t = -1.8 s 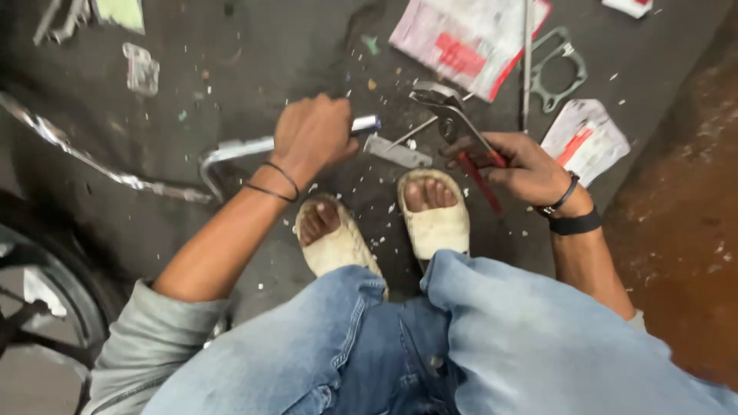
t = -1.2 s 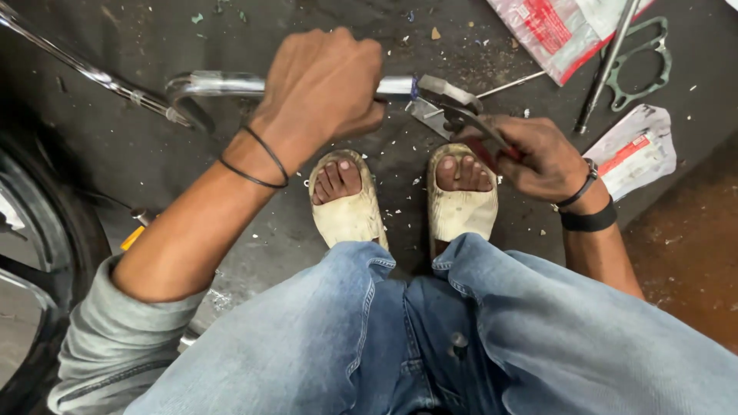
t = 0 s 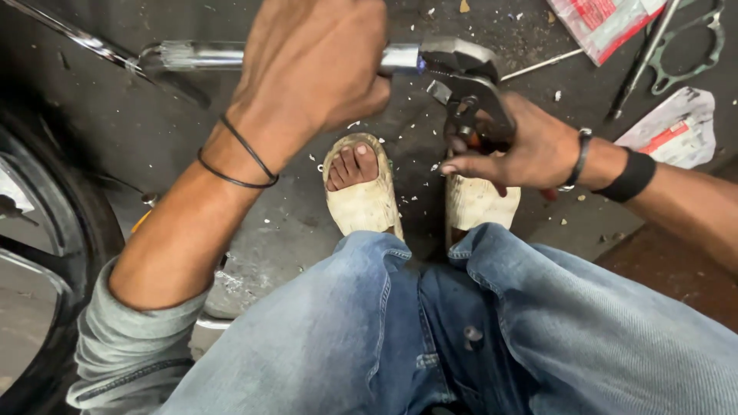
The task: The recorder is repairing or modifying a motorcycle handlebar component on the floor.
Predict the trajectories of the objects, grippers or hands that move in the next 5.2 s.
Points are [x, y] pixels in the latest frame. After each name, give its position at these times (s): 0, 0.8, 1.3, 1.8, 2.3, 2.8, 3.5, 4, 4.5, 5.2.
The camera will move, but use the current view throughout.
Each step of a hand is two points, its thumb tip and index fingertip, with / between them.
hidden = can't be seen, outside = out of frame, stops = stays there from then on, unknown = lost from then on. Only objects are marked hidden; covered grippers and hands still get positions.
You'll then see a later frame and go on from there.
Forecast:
chrome motorcycle handlebar: [150, 60] [126, 48] [113, 34] [162, 27] [161, 62] [147, 46] [193, 43] [185, 22] [200, 14] outside
red-handled groove-joint pliers: [475, 110] [439, 98] [550, 44] [594, 61] [655, 50] [652, 26] [572, 101] [518, 105] [571, 2] [681, 28]
left hand: [364, 70]/[353, 52] [384, 46]/[358, 30] outside outside outside outside [423, 27]/[390, 64] [435, 72]/[401, 61] [493, 46]/[447, 28] outside
right hand: [448, 177]/[460, 157] [382, 140]/[388, 132] [517, 54]/[538, 49] [634, 133]/[565, 135] outside/[628, 123] outside/[692, 88] [546, 165]/[560, 140] [485, 128]/[481, 110] [542, 48]/outside [671, 107]/[616, 77]

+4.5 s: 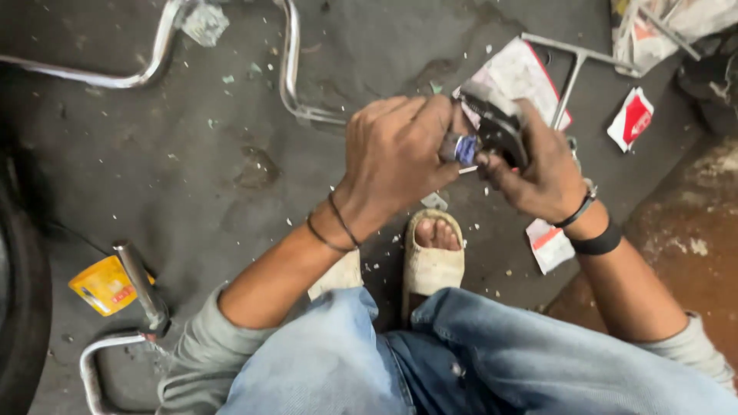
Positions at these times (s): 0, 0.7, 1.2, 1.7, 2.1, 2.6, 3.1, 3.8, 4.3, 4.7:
chrome motorcycle handlebar: [288, 98] [302, 72] [310, 75] [308, 80] [312, 85] [300, 91] [287, 75] [306, 77] [322, 84] [326, 78]
red-handled groove-joint pliers: [502, 129] [545, 152] [526, 150] [520, 142] [520, 136] [509, 144] [480, 128] [491, 175] [509, 188] [497, 162]
left hand: [466, 144]/[445, 129] [453, 110]/[449, 94] [460, 111]/[456, 95] [458, 114]/[454, 101] [459, 118]/[457, 102] [463, 118]/[445, 111] [473, 90]/[456, 72] [471, 124]/[449, 100] [444, 127]/[440, 109] [444, 104]/[442, 90]
right hand: [487, 151]/[498, 126] [559, 195]/[528, 175] [572, 164]/[558, 143] [571, 147]/[564, 129] [580, 144]/[577, 127] [517, 160]/[543, 137] [465, 151]/[470, 138] [486, 179]/[491, 171] [534, 243]/[503, 196] [528, 217]/[497, 182]

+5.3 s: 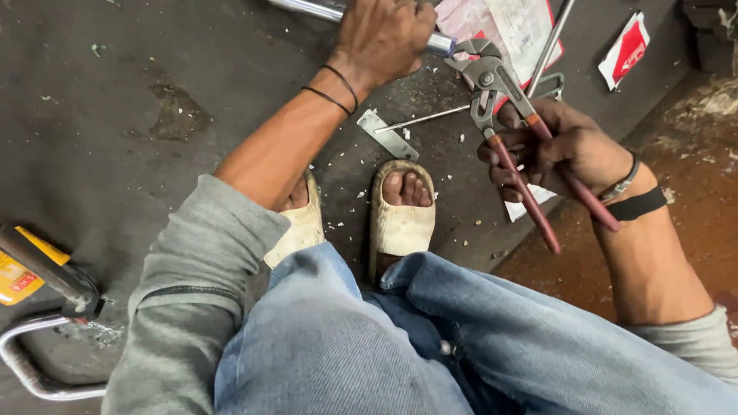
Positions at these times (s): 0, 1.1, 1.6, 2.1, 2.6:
chrome motorcycle handlebar: [302, 7] [310, 13] outside [212, 12] [200, 24]
red-handled groove-joint pliers: [510, 124] [507, 61] [562, 65] stops
thin metal rod: [424, 118] [424, 118] [494, 106] [607, 87] hidden
left hand: [412, 36]/[415, 19] [420, 57]/[417, 34] [437, 60]/[407, 29] [459, 83]/[428, 70] [455, 72]/[425, 64]
right hand: [547, 167]/[507, 132] [487, 100]/[511, 61] [442, 112]/[453, 101] [574, 82]/[631, 62] [521, 74]/[539, 51]

